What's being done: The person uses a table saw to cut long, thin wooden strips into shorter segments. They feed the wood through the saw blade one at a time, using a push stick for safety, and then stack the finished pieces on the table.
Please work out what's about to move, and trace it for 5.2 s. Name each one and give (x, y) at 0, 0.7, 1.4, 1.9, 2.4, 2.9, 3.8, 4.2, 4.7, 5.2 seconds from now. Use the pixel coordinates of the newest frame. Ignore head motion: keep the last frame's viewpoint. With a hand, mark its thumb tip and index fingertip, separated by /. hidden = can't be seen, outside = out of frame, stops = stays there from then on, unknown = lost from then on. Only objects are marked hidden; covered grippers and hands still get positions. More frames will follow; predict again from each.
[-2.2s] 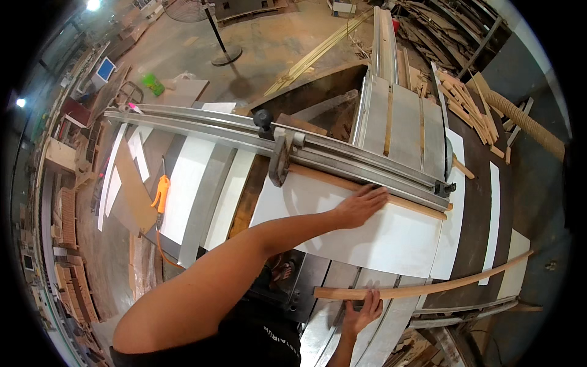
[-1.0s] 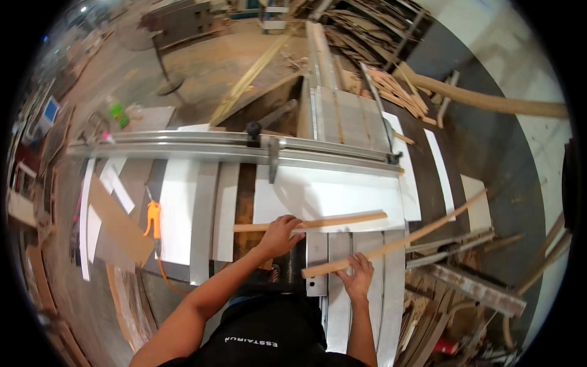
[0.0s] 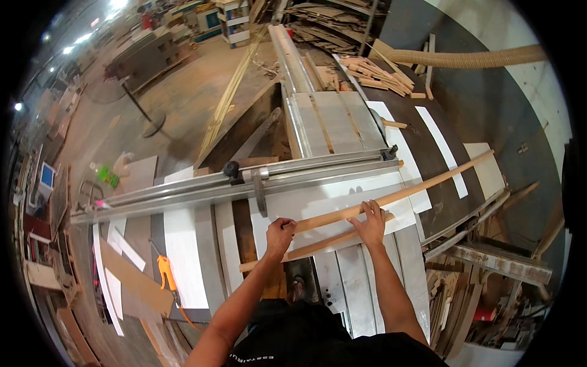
long wooden strip: (399, 195) (389, 189) (399, 188) (402, 184) (393, 176) (390, 176) (375, 179) (374, 179) (385, 177) (388, 175)
left hand: (295, 223)/(292, 223) (296, 241)/(289, 229) (316, 237)/(311, 221) (325, 178)/(322, 168) (325, 197)/(323, 170) (327, 195)/(327, 171) (328, 191)/(331, 172) (335, 194)/(325, 171) (332, 195)/(323, 170) (349, 192)/(338, 169)
right hand: (350, 221)/(364, 204) (341, 210)/(354, 197) (342, 210)/(355, 196) (342, 209)/(353, 197) (366, 188)/(379, 187) (366, 182)/(384, 182) (369, 179)/(374, 182) (357, 182)/(363, 184) (365, 180)/(379, 183) (364, 180)/(377, 183)

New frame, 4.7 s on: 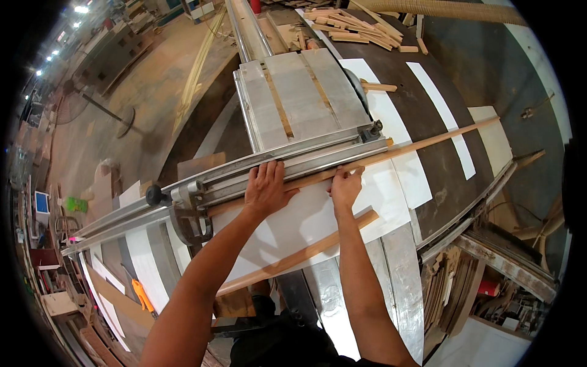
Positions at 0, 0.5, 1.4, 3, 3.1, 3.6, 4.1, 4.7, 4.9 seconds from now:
long wooden strip: (367, 161) (370, 159) (372, 159) (360, 163) (353, 164) (357, 162) (365, 159) stops
left hand: (296, 192)/(280, 163) (319, 186)/(301, 157) (323, 179)/(307, 159) stops
right hand: (340, 167)/(361, 167) (339, 167)/(358, 167) (335, 167)/(358, 167) (341, 166)/(363, 164) (339, 166)/(360, 164) (340, 164)/(361, 164) (339, 172)/(351, 167) (416, 152)/(421, 137) (416, 150)/(419, 135)

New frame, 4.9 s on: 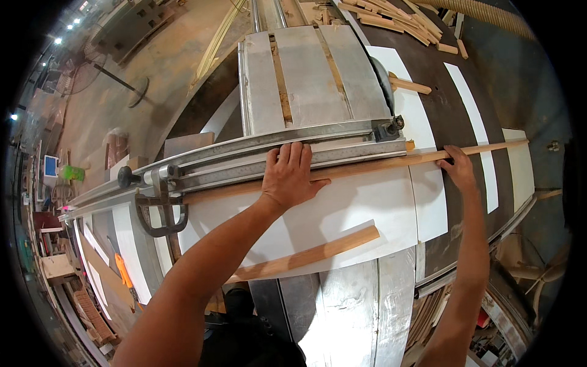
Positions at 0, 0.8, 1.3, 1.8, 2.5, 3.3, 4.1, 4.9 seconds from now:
long wooden strip: (376, 164) (379, 164) (380, 163) (379, 162) (378, 160) (380, 159) (472, 187) (441, 261)
sliding saw table with metal crosscut fence: (293, 149) (297, 145) (296, 143) (295, 142) (296, 141) (295, 141) (290, 147) (282, 155)
left hand: (325, 182)/(307, 148) (325, 182)/(308, 146) (325, 181)/(307, 146) (325, 180)/(306, 144) (323, 179)/(306, 143) (324, 178)/(304, 142) (329, 177)/(310, 141) (302, 204)/(307, 174)
right hand: (441, 163)/(448, 147) (443, 161)/(449, 148) (443, 160)/(449, 147) (442, 160)/(449, 146) (441, 158)/(448, 144) (441, 156)/(448, 143) (435, 219)/(445, 200) (342, 320)/(359, 305)

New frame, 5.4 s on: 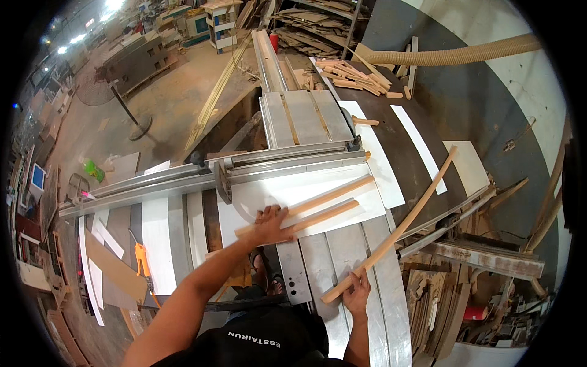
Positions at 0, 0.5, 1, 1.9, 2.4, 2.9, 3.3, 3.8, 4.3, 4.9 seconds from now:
short wooden strip: (298, 227) (299, 262) (302, 272) (308, 288) stops
long wooden strip: (404, 227) (401, 229) (399, 214) (346, 174) (337, 175) (341, 175) (344, 175) (348, 175) stops
short wooden strip: (307, 206) (320, 248) (329, 267) stops
sliding saw table with metal crosscut fence: (292, 160) (292, 160) (292, 160) (292, 160) (292, 160) (292, 160) (292, 160) (307, 158) stops
left hand: (293, 234)/(286, 209) (298, 267)/(303, 253) (317, 266)/(314, 257) (275, 191)/(266, 166) (268, 190)/(270, 168) (289, 190)/(281, 165) (285, 190)/(276, 167) (308, 185)/(297, 163) stops
right hand: (347, 287)/(351, 274) (340, 282)/(359, 279) (336, 262)/(354, 252) (330, 179)/(341, 179) (317, 178)/(324, 179) (312, 182)/(326, 180) (348, 173)/(351, 177) (346, 175)/(354, 177) (342, 173)/(352, 176) (342, 171)/(348, 174)

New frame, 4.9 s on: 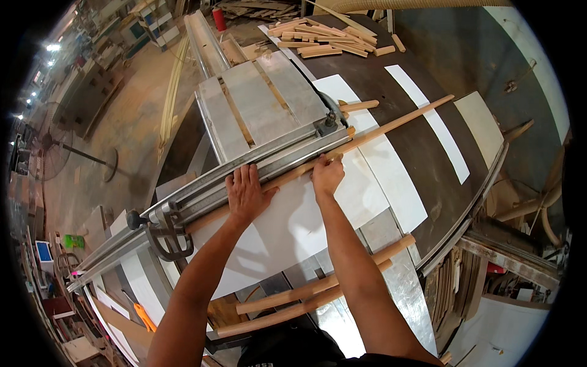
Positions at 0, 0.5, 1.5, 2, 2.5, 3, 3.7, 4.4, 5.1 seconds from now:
long wooden strip: (328, 156) (325, 156) (326, 154) (399, 101) (399, 101) (399, 101) (399, 101) (383, 96) (384, 97)
short wooden strip: hidden hidden hidden (271, 186) (278, 202) (318, 289) (320, 311) stops
sliding saw table with metal crosscut fence: (266, 160) (264, 161) (262, 163) (261, 164) (262, 168) (262, 176) stops
left hand: (275, 190)/(254, 166) (275, 190)/(253, 166) (277, 191)/(254, 167) (278, 191)/(256, 167) (278, 217)/(267, 188) (305, 317)/(309, 288) (253, 225)/(233, 199) (236, 194)/(218, 181) (236, 190)/(218, 178)
right hand: (322, 157)/(331, 157) (321, 156)/(330, 156) (323, 153)/(328, 156) (324, 156)/(330, 159) (333, 179)/(345, 179) (362, 288)/(376, 279) (379, 243)/(386, 232) (373, 110)/(371, 92) (372, 106)/(371, 97)

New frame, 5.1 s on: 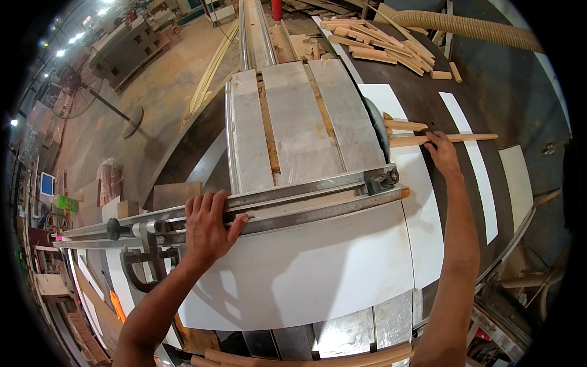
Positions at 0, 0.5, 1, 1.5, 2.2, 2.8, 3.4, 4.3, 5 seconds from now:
long wooden strip: (447, 139) (469, 184) (442, 279) (340, 331) (316, 282) (316, 251) (303, 238) (319, 232) (322, 228)
sliding saw table with metal crosscut fence: (286, 203) (286, 203) (273, 204) (273, 204) (273, 204) (273, 204) (273, 204) (287, 198) (287, 194)
left hand: (244, 215)/(225, 195) (246, 215)/(227, 194) (262, 256)/(252, 235) (238, 302)/(238, 299) (220, 276)/(217, 274) (238, 251)/(237, 244) (263, 251)/(243, 209) (254, 241)/(234, 209) (252, 236)/(230, 206)
right hand: (428, 145)/(429, 133) (446, 197)/(455, 182) (400, 274)/(413, 258) (294, 300)/(309, 287) (270, 271)/(280, 254) (334, 236)/(368, 228) (329, 214)/(339, 217) (351, 208)/(361, 210) (350, 203)/(366, 206)

